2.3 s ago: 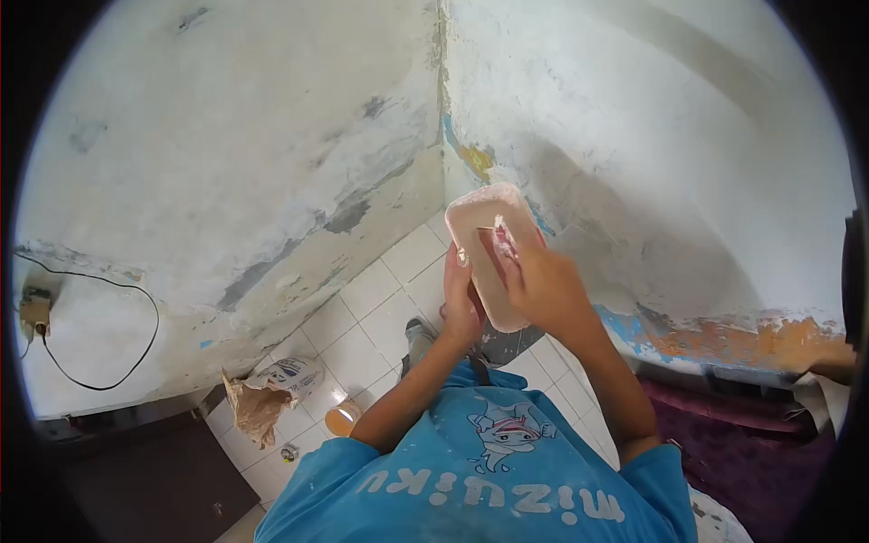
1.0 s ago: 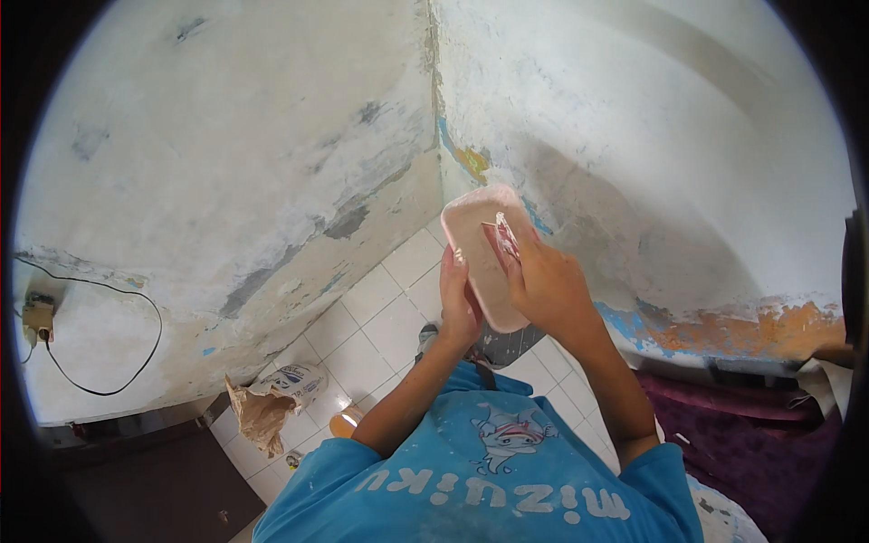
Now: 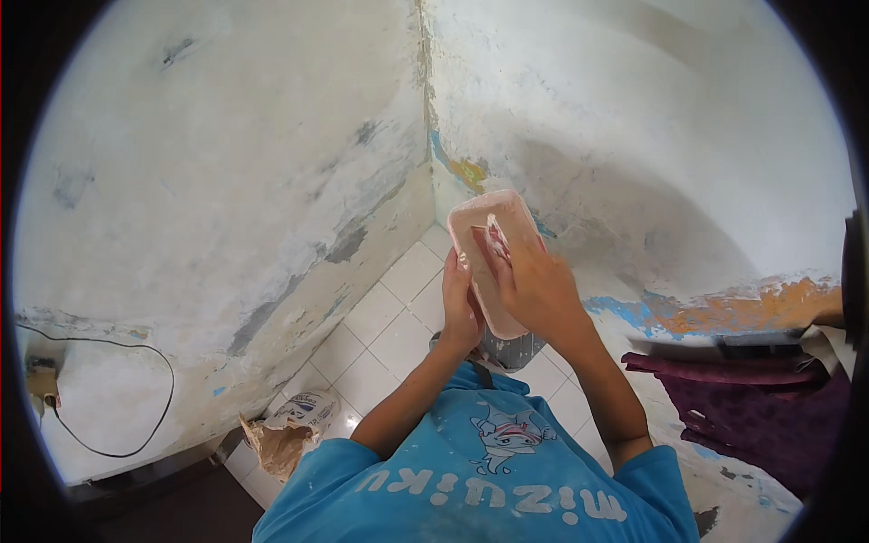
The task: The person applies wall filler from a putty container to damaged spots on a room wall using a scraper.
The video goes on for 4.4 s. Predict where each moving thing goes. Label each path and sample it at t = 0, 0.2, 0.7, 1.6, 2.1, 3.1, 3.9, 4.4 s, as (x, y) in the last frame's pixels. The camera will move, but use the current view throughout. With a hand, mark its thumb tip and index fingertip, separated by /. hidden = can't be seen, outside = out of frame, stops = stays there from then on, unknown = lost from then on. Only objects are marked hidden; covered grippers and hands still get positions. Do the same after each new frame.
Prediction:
pink plastic putty container: (494, 261) (484, 261) (484, 264) (535, 275) (564, 292) (521, 291) (499, 315) (497, 294)
red plastic scraper: (492, 248) (494, 245) (507, 246) (556, 265) (589, 293) (554, 288) (541, 275) (550, 334)
left hand: (462, 263)/(474, 238) (452, 259)/(471, 235) (456, 260)/(465, 239) (508, 278)/(509, 253) (544, 299)/(544, 273) (504, 295)/(487, 267) (476, 267)/(496, 265) (478, 245)/(498, 252)
right hand: (511, 267)/(511, 245) (507, 268)/(509, 238) (502, 268)/(507, 257) (570, 286)/(570, 263) (600, 309)/(598, 288) (566, 302)/(565, 289) (567, 294)/(557, 283) (586, 344)/(564, 335)

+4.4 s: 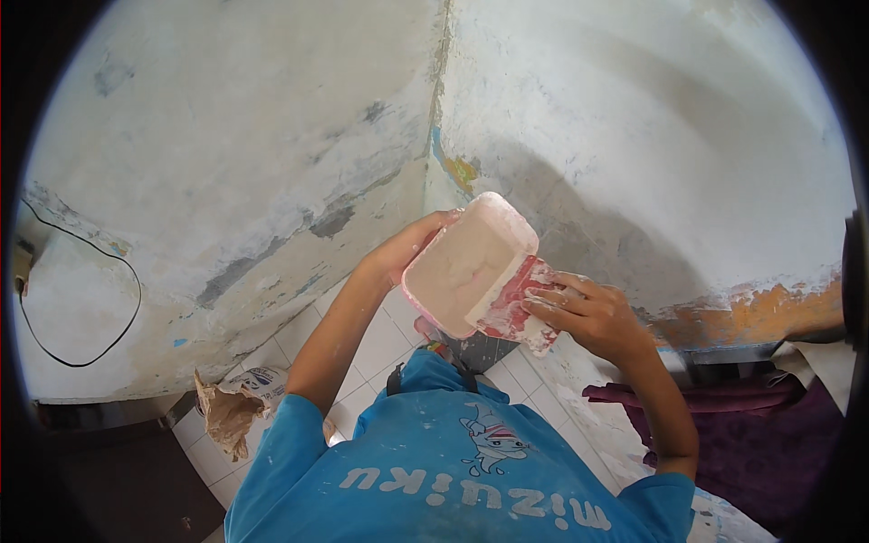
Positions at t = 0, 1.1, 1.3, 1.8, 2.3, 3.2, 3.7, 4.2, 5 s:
pink plastic putty container: (468, 265) (484, 284) (480, 287) (464, 283) (473, 270) (620, 253) (608, 244) (583, 247) (564, 268)
red plastic scraper: (516, 304) (573, 264) (550, 280) (488, 319) (520, 304) (838, 196) hidden hidden (781, 165)
left hand: (457, 212)/(475, 227) (492, 239)/(490, 237) (500, 242)/(491, 242) (483, 242)/(478, 254) (456, 231)/(473, 239) (589, 209)/(612, 209) (576, 198)/(602, 203) (551, 200)/(580, 208) (541, 224)/(564, 232)
right hand: (551, 320)/(530, 304) (589, 258)/(595, 250) (561, 267)/(564, 260) (496, 306)/(489, 302) (543, 296)/(523, 285) unknown

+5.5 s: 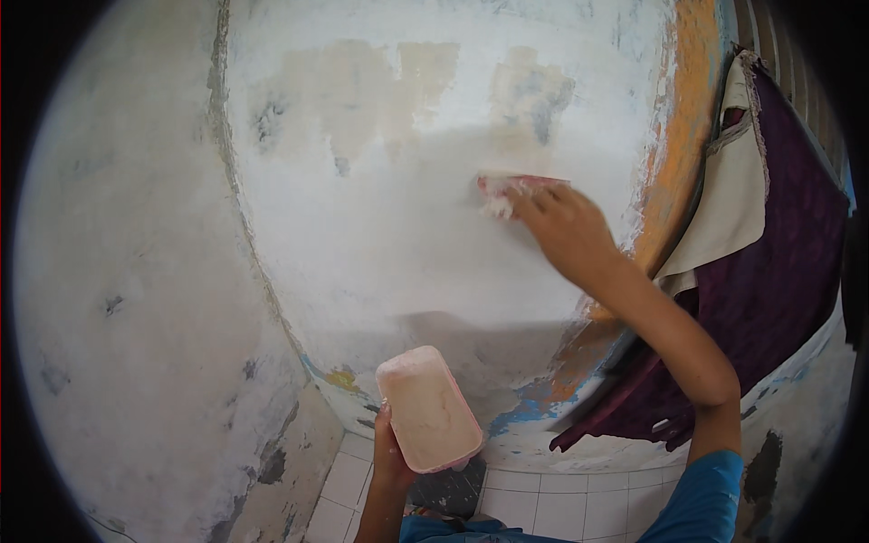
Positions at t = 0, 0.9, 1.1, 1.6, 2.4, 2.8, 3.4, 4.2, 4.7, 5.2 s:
pink plastic putty container: (429, 410) (421, 412) (416, 413) (418, 418) (437, 412) (478, 411) (486, 430) (452, 447) stops
red plastic scraper: (516, 194) (496, 115) (484, 206) (526, 238) (562, 191) (591, 97) (572, 139) (568, 162) (566, 130) (570, 75)
left hand: (386, 403)/(414, 388) (377, 404)/(407, 386) (371, 404)/(402, 388) (377, 407)/(406, 393) (394, 403)/(424, 388) (436, 406)/(461, 389) (445, 434)/(464, 412) (408, 447)/(431, 426) stops
right hand: (536, 201)/(518, 175) (515, 139)/(493, 111) (509, 210)/(489, 189) (546, 248)/(528, 219) (585, 171)/(573, 174) (603, 131)/(593, 97) (576, 167)/(573, 154) (579, 206)/(569, 177) (588, 175)/(574, 148) (590, 118)/(579, 93)

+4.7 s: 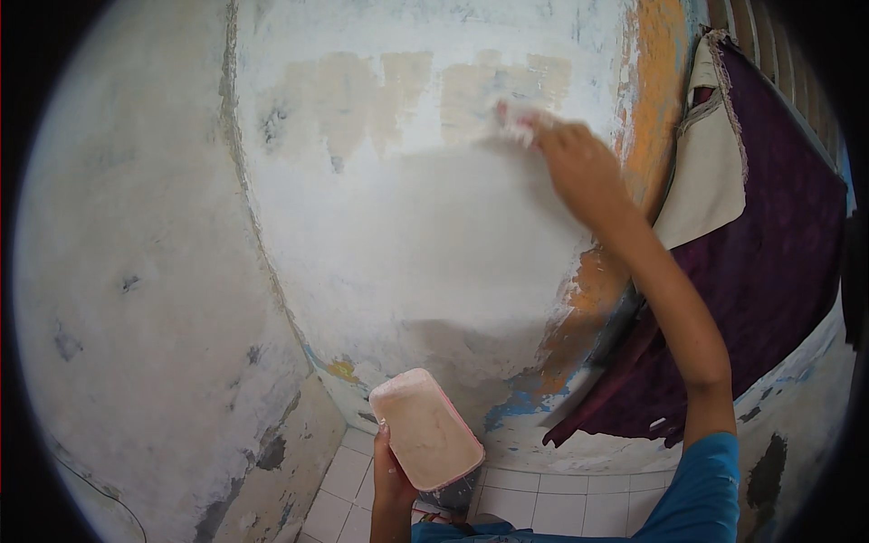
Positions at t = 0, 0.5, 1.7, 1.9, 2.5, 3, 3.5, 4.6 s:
pink plastic putty container: (425, 429) (427, 426) (426, 440) (422, 444) (439, 449) (441, 446) (448, 451) (449, 415)
red plastic scraper: (525, 121) (527, 71) (463, 441) (473, 448) (498, 409) (478, 456) (481, 475) (556, 147)
left hand: (383, 424)/(408, 408) (382, 420)/(409, 405) (390, 413)/(415, 409) (386, 415)/(408, 412) (427, 423)/(423, 412) (443, 422)/(426, 408) (441, 428)/(435, 426) (411, 405)/(432, 396)
right hand: (550, 161)/(534, 137) (549, 108)/(537, 86) (491, 454)/(468, 447) (503, 457)/(481, 452) (508, 397)/(515, 390) (478, 447)/(483, 436) (479, 464)/(467, 457) (578, 174)/(576, 149)

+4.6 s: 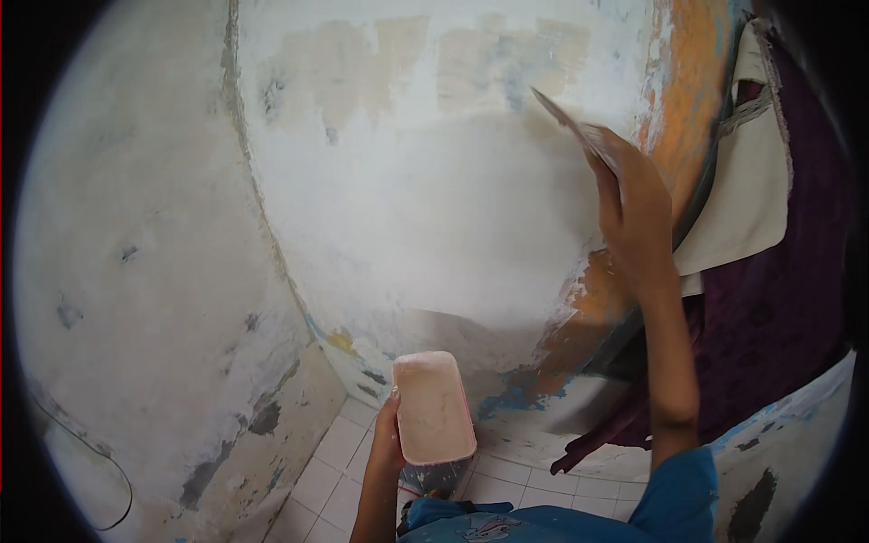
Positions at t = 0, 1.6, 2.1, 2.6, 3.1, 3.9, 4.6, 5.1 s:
pink plastic putty container: (433, 407) (417, 408) (414, 412) (406, 424) stops
red plastic scraper: (573, 128) outside (489, 217) (506, 256) (507, 264) (498, 214) (523, 273) (541, 231)
left hand: (394, 392)/(419, 384) (383, 386)/(409, 383) (382, 392)/(410, 391) (372, 403)/(398, 400) (366, 408)/(393, 406) (365, 407)/(393, 404) unknown
right hand: (597, 163)/(597, 132) (581, 17)/outside (505, 234)/(490, 202) (516, 282)/(505, 245) (513, 293)/(507, 256) (504, 242)/(495, 206) (534, 299)/(528, 264) (559, 266)/(549, 224)

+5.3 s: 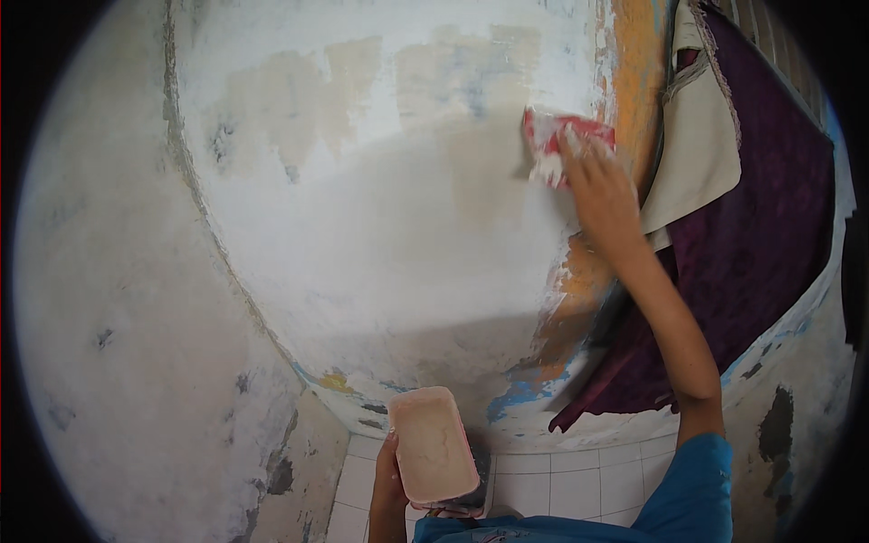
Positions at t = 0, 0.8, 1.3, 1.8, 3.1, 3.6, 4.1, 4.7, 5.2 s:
pink plastic putty container: (433, 444) (475, 439) (480, 437) (484, 414) (504, 434) (503, 434) (496, 436) (472, 425) (469, 423)
red plastic scraper: (565, 144) (545, 172) (529, 219) (538, 372) (541, 386) (538, 441) (536, 448) (538, 341) (588, 110)
left hand: (392, 431)/(417, 420) (433, 431)/(456, 415) (436, 431)/(458, 411) (445, 411)/(450, 394) (501, 406)/(466, 404) (502, 408)/(479, 405) (482, 416)/(472, 417) (436, 417)/(451, 405) (431, 410)/(453, 400)
right hand: (581, 185)/(566, 142) (570, 201)/(551, 166) (557, 254)/(546, 234) (552, 355)/(544, 361) (542, 372)/(540, 362) (533, 429)/(528, 419) (532, 433)/(523, 436) (558, 335)/(545, 307) (615, 150)/(607, 111)

